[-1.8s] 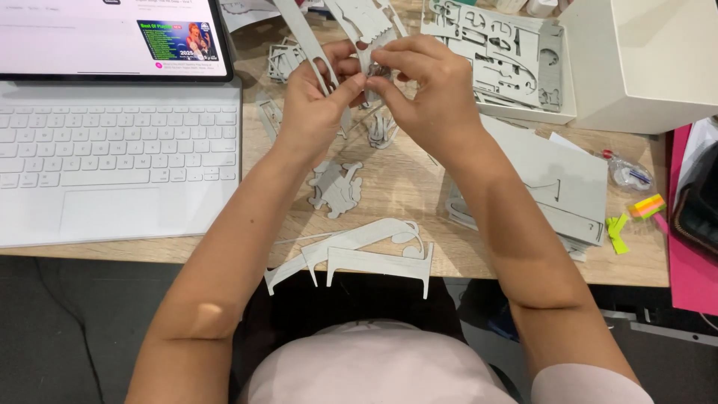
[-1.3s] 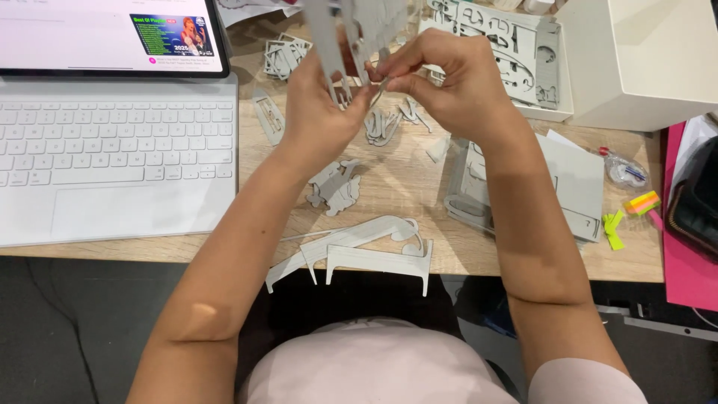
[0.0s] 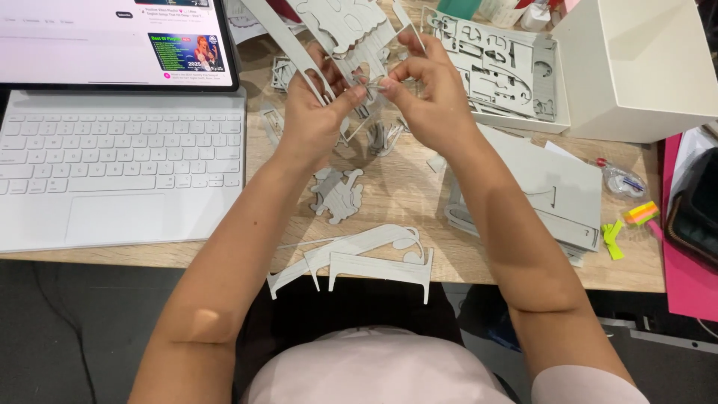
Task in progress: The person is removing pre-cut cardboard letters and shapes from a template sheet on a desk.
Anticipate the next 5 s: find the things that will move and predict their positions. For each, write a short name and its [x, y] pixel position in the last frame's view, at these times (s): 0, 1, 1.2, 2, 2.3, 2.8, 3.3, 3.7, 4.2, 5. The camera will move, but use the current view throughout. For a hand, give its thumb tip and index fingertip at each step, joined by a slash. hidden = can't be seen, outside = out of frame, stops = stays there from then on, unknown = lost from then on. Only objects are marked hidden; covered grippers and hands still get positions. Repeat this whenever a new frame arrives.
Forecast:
grey die-cut template sheet with skull cutout: [337, 31] [335, 29] [339, 30] outside outside [310, 19] [327, 17] stops
cardboard skull and crossbones: [342, 20] [339, 18] [344, 21] outside [327, 5] [323, 24] [337, 23] [334, 36] [343, 39] [348, 36]
small thin cardboard letter: [375, 85] [382, 70] [377, 82] [382, 77] [375, 82] hidden hidden hidden hidden hidden
left hand: [364, 87]/[349, 59] [363, 79]/[354, 71] [375, 82]/[365, 69] [298, 33]/[302, 22] [319, 44]/[313, 22] [323, 44]/[329, 39] [334, 51]/[317, 27] [333, 57]/[340, 48] [335, 53]/[326, 26] [313, 38]/[322, 52]
right hand: [379, 79]/[389, 90] [393, 64]/[392, 68] [379, 77]/[389, 84] [396, 71]/[387, 69] [376, 8]/[362, 9] [332, 51]/[326, 43] [342, 41]/[337, 21] [340, 38]/[337, 13] outside [335, 44]/outside

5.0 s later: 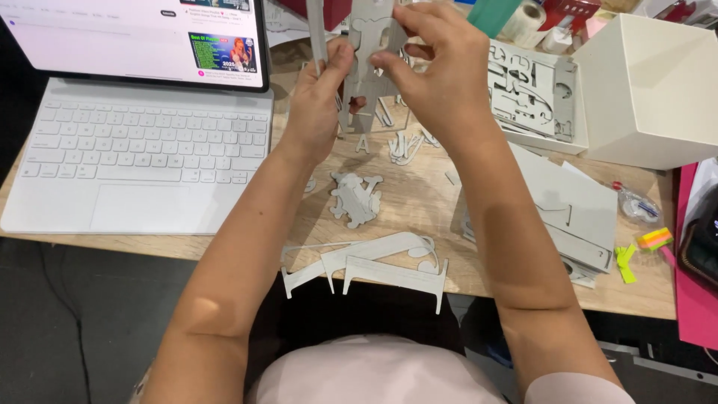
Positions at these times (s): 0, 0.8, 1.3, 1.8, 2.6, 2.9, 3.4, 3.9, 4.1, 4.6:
grey die-cut template sheet with skull cutout: [365, 31] [332, 39] [370, 18] [380, 106] [376, 134] [375, 125] [375, 113] [496, 65] [498, 60] [505, 88]
cardboard skull and crossbones: [376, 47] [399, 156] [353, 201] stops
small cardboard letter R: hidden hidden hidden hidden hidden [384, 43] [501, 4] [716, 42] [704, 46] [490, 63]
left hand: [349, 47]/[355, 61] [294, 15]/[307, 27] [338, 40]/[359, 66] [346, 66]/[368, 34] [371, 66]/[378, 64] [367, 60]/[369, 47] [356, 41]/[355, 30] outside [506, 16]/[493, 7] [477, 69]/[478, 75]
right hand: [371, 54]/[388, 13] [398, 159]/[390, 136] outside [419, 49]/outside [391, 49]/[387, 36] [371, 64]/[377, 26] outside outside [715, 36]/[701, 35] [502, 75]/[519, 48]

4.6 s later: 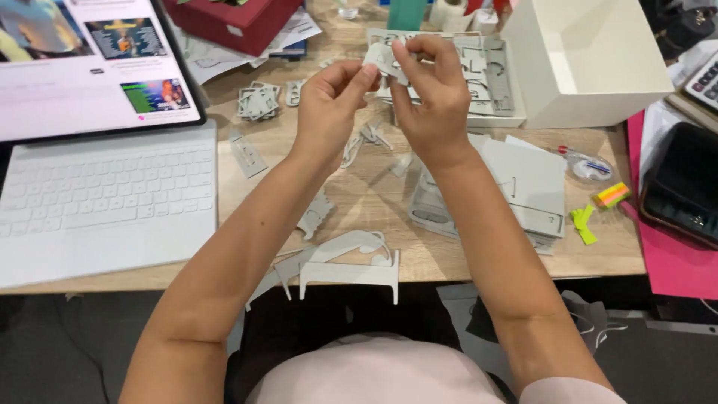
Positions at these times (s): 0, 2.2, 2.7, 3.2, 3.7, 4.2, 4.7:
small cardboard letter R: [384, 61] hidden [273, 92] [276, 129] [262, 126] stops
right hand: [400, 69]/[397, 43] [503, 58]/[485, 54] [490, 59]/[482, 54] [476, 68]/[476, 56] [338, 206]/[324, 185] [316, 230]/[274, 204] [315, 203]/[300, 177]

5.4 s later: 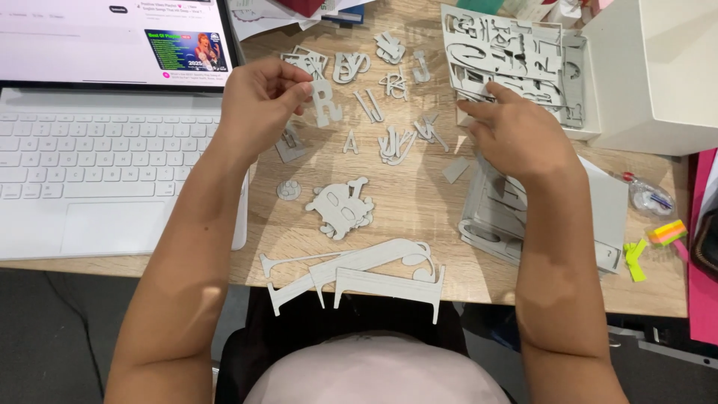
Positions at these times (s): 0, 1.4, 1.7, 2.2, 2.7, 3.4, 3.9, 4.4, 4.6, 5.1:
grey die-cut template sheet with letters and long strip: [595, 208] [595, 208] [595, 208] [587, 202] [578, 202] [452, 183] [347, 141] [355, 114] [356, 94] [322, 38]
small cardboard letter R: [325, 102] [433, 62] [433, 73] [433, 73] hidden hidden hidden hidden hidden hidden
large cardboard letter I: [388, 286] [388, 286] [388, 286] [388, 286] [388, 286] [388, 286] [384, 282] [370, 267] stops
large cardboard letter f with curled end: [365, 258] [365, 258] [365, 258] [365, 258] [365, 258] [365, 258] [365, 258] [363, 283] stops
left hand: [311, 85]/[311, 84] [418, 46]/[419, 57] [417, 31]/[399, 18] [451, 148]/[450, 148] [409, 118]/[409, 112] [416, 113]/[416, 107] [349, 111]/[347, 98] [343, 84]/[340, 59] [351, 94]/[352, 64] [333, 70]/[329, 39]
right hand: [471, 121]/[461, 104] [475, 124]/[468, 97] [494, 121]/[468, 105] [532, 246]/[537, 230] [604, 208]/[595, 204] unknown

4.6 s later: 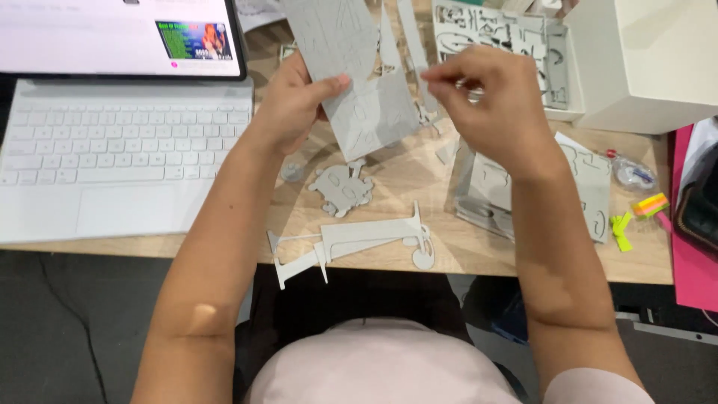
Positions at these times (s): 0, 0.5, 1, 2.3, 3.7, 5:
grey die-cut template sheet with letters and long strip: [353, 62] [317, 20] [390, 76] [399, 142] stops
left hand: [347, 78]/[347, 50] [330, 54]/[325, 27] [227, 14]/[340, 41] [390, 104]/[388, 91] [387, 90]/[382, 86] [380, 81]/[381, 78]
right hand: [430, 86]/[420, 78] [396, 99]/[398, 97] [482, 22]/[475, 42] [388, 87]/[389, 69] [408, 60]/[408, 50] [383, 75]/[392, 80]

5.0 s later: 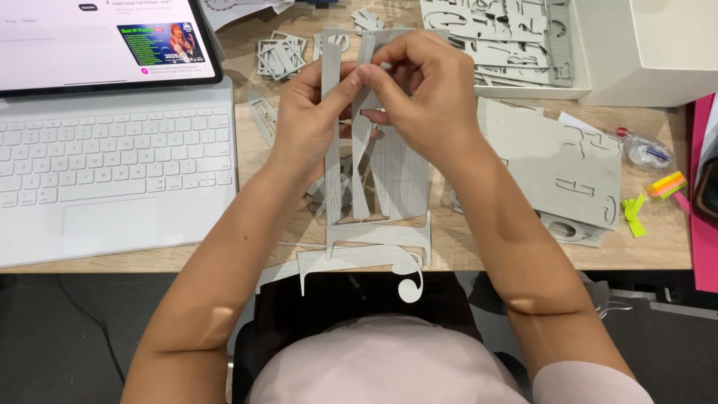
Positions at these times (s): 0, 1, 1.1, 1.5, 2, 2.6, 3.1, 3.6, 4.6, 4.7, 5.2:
grey die-cut template sheet with letters and long strip: [387, 140] [242, 74] [243, 74] [235, 74] [230, 66] [222, 64] [235, 41] [278, 34] [277, 49] [278, 51] [274, 61]
small cardboard letter k: hidden [445, 39] [443, 55] [418, 82] [416, 92] [383, 47] hidden hidden hidden hidden hidden
left hand: [361, 73]/[363, 70] [163, 3]/[161, 5] [146, 8]/[149, 13] [125, 6]/[136, 16] outside/[123, 1] [108, 1]/[113, 10] outside/[167, 2] [259, 37]/[239, 3] [262, 30]/[254, 23] [265, 32]/[257, 25] [267, 39]/[253, 25]
right hand: [363, 67]/[372, 73] [454, 28]/[443, 27] [444, 40]/[433, 42] [433, 71]/[434, 67] [433, 79]/[434, 78] [388, 34]/[388, 22] outside/[298, 6] [301, 8]/outside [289, 47]/[295, 28] [291, 50]/[297, 32] [299, 54]/[303, 45]

